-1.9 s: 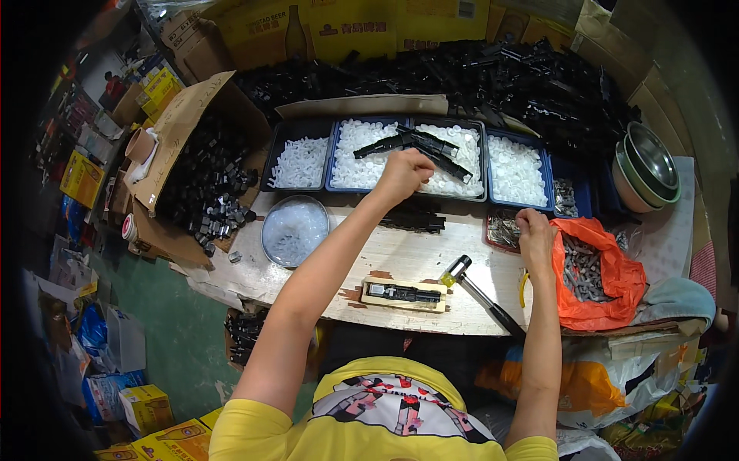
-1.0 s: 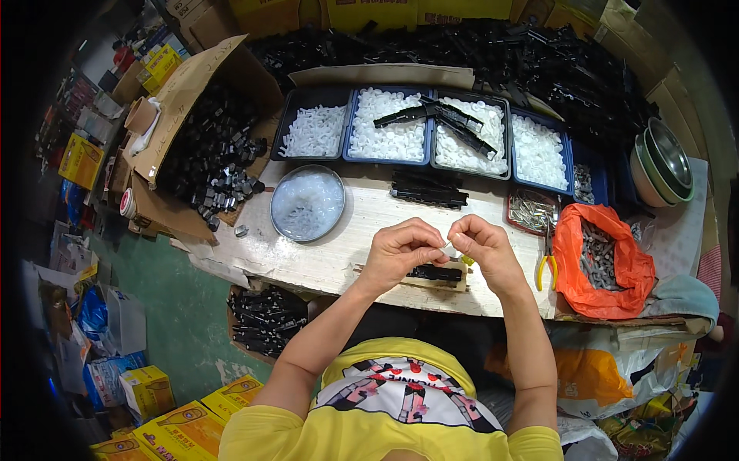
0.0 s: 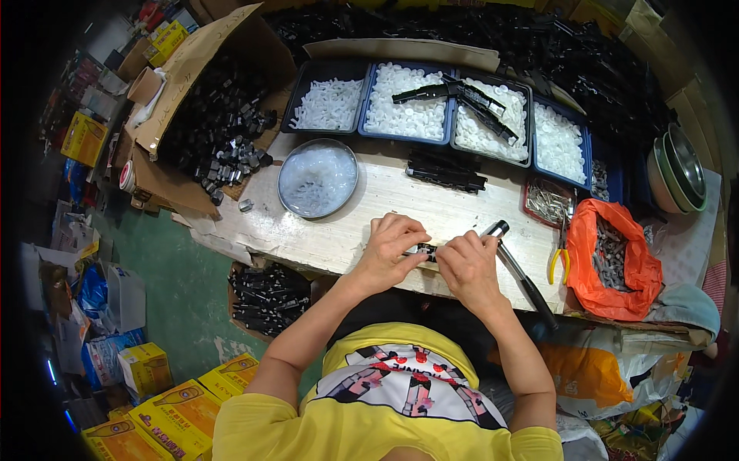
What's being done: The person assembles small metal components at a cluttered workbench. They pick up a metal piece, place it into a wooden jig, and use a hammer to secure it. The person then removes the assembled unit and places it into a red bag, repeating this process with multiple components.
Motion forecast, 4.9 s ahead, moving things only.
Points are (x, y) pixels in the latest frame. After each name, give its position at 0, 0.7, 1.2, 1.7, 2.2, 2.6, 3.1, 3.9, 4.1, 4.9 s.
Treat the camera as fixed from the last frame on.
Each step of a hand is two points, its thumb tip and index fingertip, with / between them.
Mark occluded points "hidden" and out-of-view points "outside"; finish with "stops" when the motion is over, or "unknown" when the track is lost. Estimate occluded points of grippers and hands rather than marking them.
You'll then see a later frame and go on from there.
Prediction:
small white plastic wheel: hidden hidden hidden (546, 149) (494, 216) (455, 245) (454, 258) (454, 256) hidden hidden
thin metal pin: hidden hidden hidden hidden (524, 220) (463, 244) (459, 254) hidden hidden hidden
left hand: (422, 257)/(426, 242) (427, 262)/(429, 246) (540, 158)/(541, 157) (544, 148)/(543, 143) (487, 211)/(493, 205) (446, 241)/(455, 236) (446, 259)/(450, 247) (442, 261)/(447, 250) (427, 258)/(429, 250) (427, 261)/(427, 258)
right hand: (441, 259)/(441, 255) (507, 236)/(507, 230) (539, 208)/(539, 202) (542, 204)/(546, 202) (526, 226)/(530, 221) (476, 251)/(474, 244) (469, 256)/(467, 249) (462, 266)/(466, 259) (455, 261)/(458, 259) (447, 261)/(447, 257)

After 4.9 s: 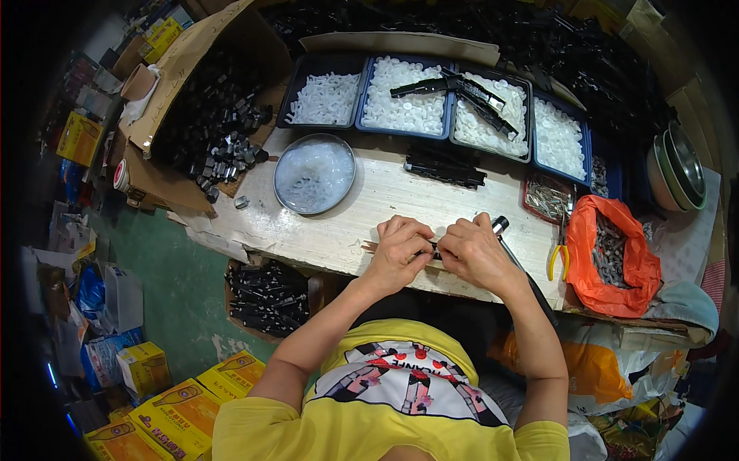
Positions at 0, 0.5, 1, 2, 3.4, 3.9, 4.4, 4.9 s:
gray plastic sleeve: hidden hidden hidden hidden (598, 247) (498, 237) (484, 242) (443, 242)
white plastic rod: hidden hidden hidden (327, 97) (306, 182) (306, 187) (302, 195) (418, 237)
left hand: (426, 258)/(427, 255) (430, 257)/(432, 250) (433, 259)/(435, 252) (330, 101)/(331, 96) (298, 187)/(299, 181) (304, 192)/(300, 186) (300, 199)/(298, 194) (409, 242)/(407, 231)
right hand: (446, 258)/(447, 253) (454, 252)/(455, 248) (552, 241)/(552, 238) (602, 263)/(605, 258) (595, 247)/(597, 244) (506, 245)/(511, 235) (485, 250)/(490, 242) (447, 254)/(457, 245)

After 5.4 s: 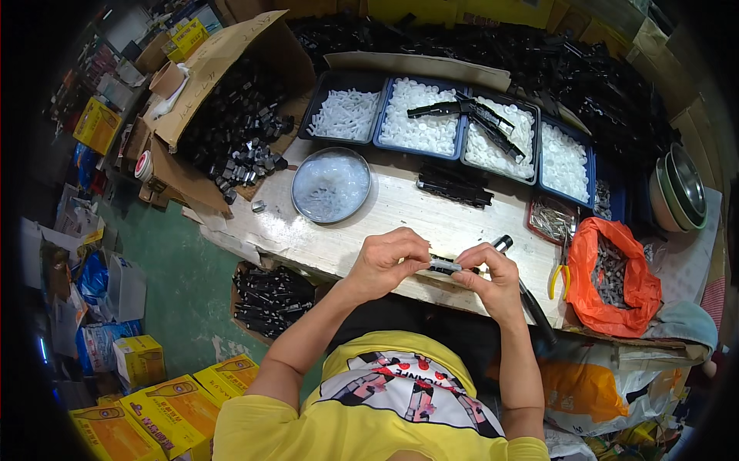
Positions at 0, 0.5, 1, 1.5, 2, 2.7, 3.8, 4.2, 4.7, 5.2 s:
yellow-faced mallet: (521, 287) (521, 287) (521, 287) (521, 287) (521, 287) (521, 287) (521, 287) (521, 287) (522, 282) (508, 313)
black plastic housing cover: (435, 109) (435, 109) (435, 109) (435, 109) (435, 109) (439, 113) (450, 263) stops
gray plastic sleeve: (450, 266) (476, 273) (466, 270) (462, 270) (457, 270) (463, 276) hidden hidden hidden hidden
white plastic rod: (434, 263) (458, 266) (452, 266) (450, 267) hidden hidden hidden hidden hidden hidden
left hand: (424, 267)/(425, 261) (437, 274)/(441, 259) (440, 272)/(441, 259) (438, 272)/(440, 269) (435, 273)/(438, 270) (437, 276)/(439, 273) (430, 273)/(442, 256) (420, 272)/(436, 261) (403, 271)/(438, 262) (412, 275)/(443, 264)
right hand: (454, 276)/(462, 267) (481, 284)/(486, 271) (474, 281)/(476, 269) (479, 280)/(475, 271) (481, 284)/(468, 278) (471, 123)/(470, 104) (494, 256)/(494, 240) (515, 264)/(515, 259) (511, 274)/(514, 261) (486, 296)/(490, 279)

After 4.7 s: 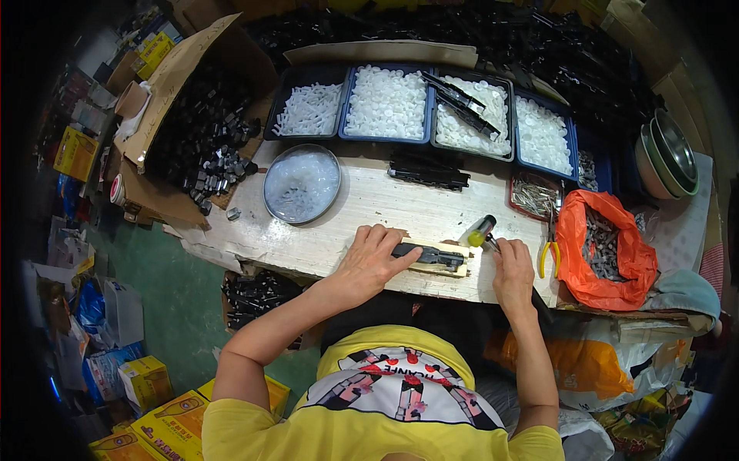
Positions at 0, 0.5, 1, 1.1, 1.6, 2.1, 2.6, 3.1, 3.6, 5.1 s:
yellow-faced mallet: (509, 264) (492, 299) (495, 293) (496, 288) (474, 272) (450, 266) (500, 279) (497, 294) (514, 296) (497, 237)
black plastic housing body: (430, 259) hidden hidden hidden hidden hidden hidden hidden hidden (408, 263)
black plastic housing cover: (428, 255) (428, 255) (428, 255) (428, 255) (428, 255) (428, 255) (428, 255) (428, 255) (428, 255) (408, 263)
left hand: (384, 263)/(418, 251) (393, 267)/(423, 253) (393, 261)/(422, 246) (394, 256)/(420, 240) (395, 255)/(411, 226) (380, 267)/(372, 230) (408, 268)/(417, 242) (418, 264)/(428, 262) (420, 267)/(431, 260) (408, 254)/(418, 239)
right hand: (497, 256)/(499, 243) (472, 282)/(474, 264) (466, 272)/(473, 263) (468, 269)/(473, 259) (444, 249)/(453, 249) (416, 243)/(424, 236) (472, 258)/(474, 246) (466, 273)/(470, 260) (489, 271)/(493, 258) (477, 268)/(466, 263)

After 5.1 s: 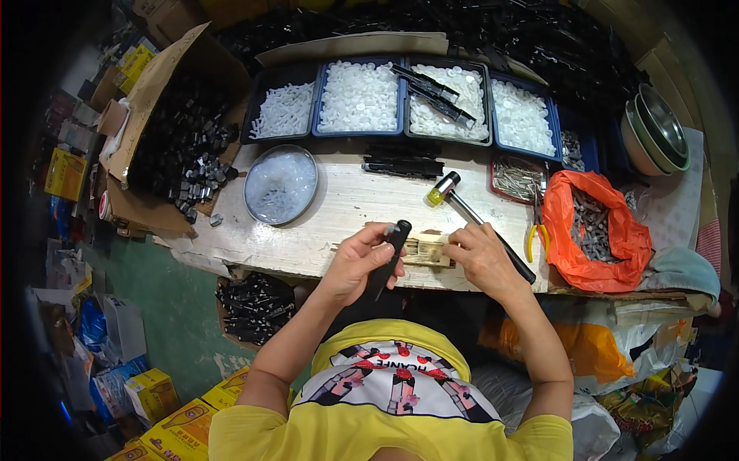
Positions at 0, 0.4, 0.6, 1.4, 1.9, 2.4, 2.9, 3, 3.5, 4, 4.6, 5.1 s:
black plastic housing body: (388, 256) (390, 257) (390, 263) (395, 279) (401, 286) (402, 280) (404, 290) (401, 290) (391, 288) stops
black plastic housing cover: (391, 256) (393, 257) (392, 263) (398, 276) (403, 283) (398, 276) (406, 286) (404, 286) (395, 284) stops
left hand: (387, 247)/(398, 231) (394, 262)/(405, 246) (396, 267)/(406, 251) (404, 287)/(408, 277) (415, 294)/(416, 281) (409, 287)/(415, 284) (411, 304)/(416, 294) (409, 305)/(414, 295) (403, 300)/(404, 287) (403, 297)/(404, 282) (400, 299)/(402, 284) (405, 293)/(406, 282)
right hand: (462, 257)/(450, 253) (475, 262)/(469, 255) (478, 258)/(476, 252) (446, 267)/(450, 266) (427, 288)/(431, 285) (525, 242)/(523, 236) (537, 239)/(540, 238) (530, 242)/(530, 239) (423, 302)/(425, 288) (416, 296)/(419, 289) (427, 287)/(427, 281) (420, 283)/(418, 276)

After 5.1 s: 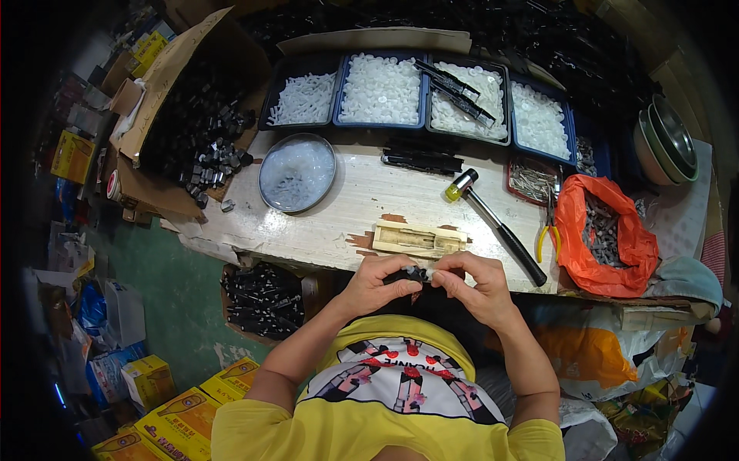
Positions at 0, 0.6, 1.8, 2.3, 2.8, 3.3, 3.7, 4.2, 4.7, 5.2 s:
yellow-handled pliers: (550, 225) (550, 225) (520, 245) (453, 266) (450, 271) (442, 289) (496, 256) (512, 265) (547, 251) (565, 240)
black plastic housing body: (408, 275) (415, 274) (411, 250) (407, 252) (407, 255) (379, 305) (275, 296) hidden hidden hidden
black plastic housing cover: (408, 274) (415, 272) (411, 249) (407, 251) (407, 254) (379, 304) (275, 296) hidden hidden hidden
left hand: (420, 287)/(421, 276) (425, 284)/(421, 263) (421, 253)/(428, 239) (418, 256)/(421, 238) (414, 256)/(423, 248) (401, 280)/(416, 286) (298, 294)/(298, 289) (273, 290)/(264, 277) (268, 275)/(253, 265) (277, 279)/(264, 268)
right hand: (437, 277)/(435, 270) (439, 277)/(440, 271) (506, 254)/(519, 248) (446, 283)/(456, 270) (446, 286)/(454, 273) (445, 302)/(451, 290) (495, 265)/(502, 260) (512, 270)/(519, 270) (541, 255)/(549, 256) (556, 235)/(562, 234)

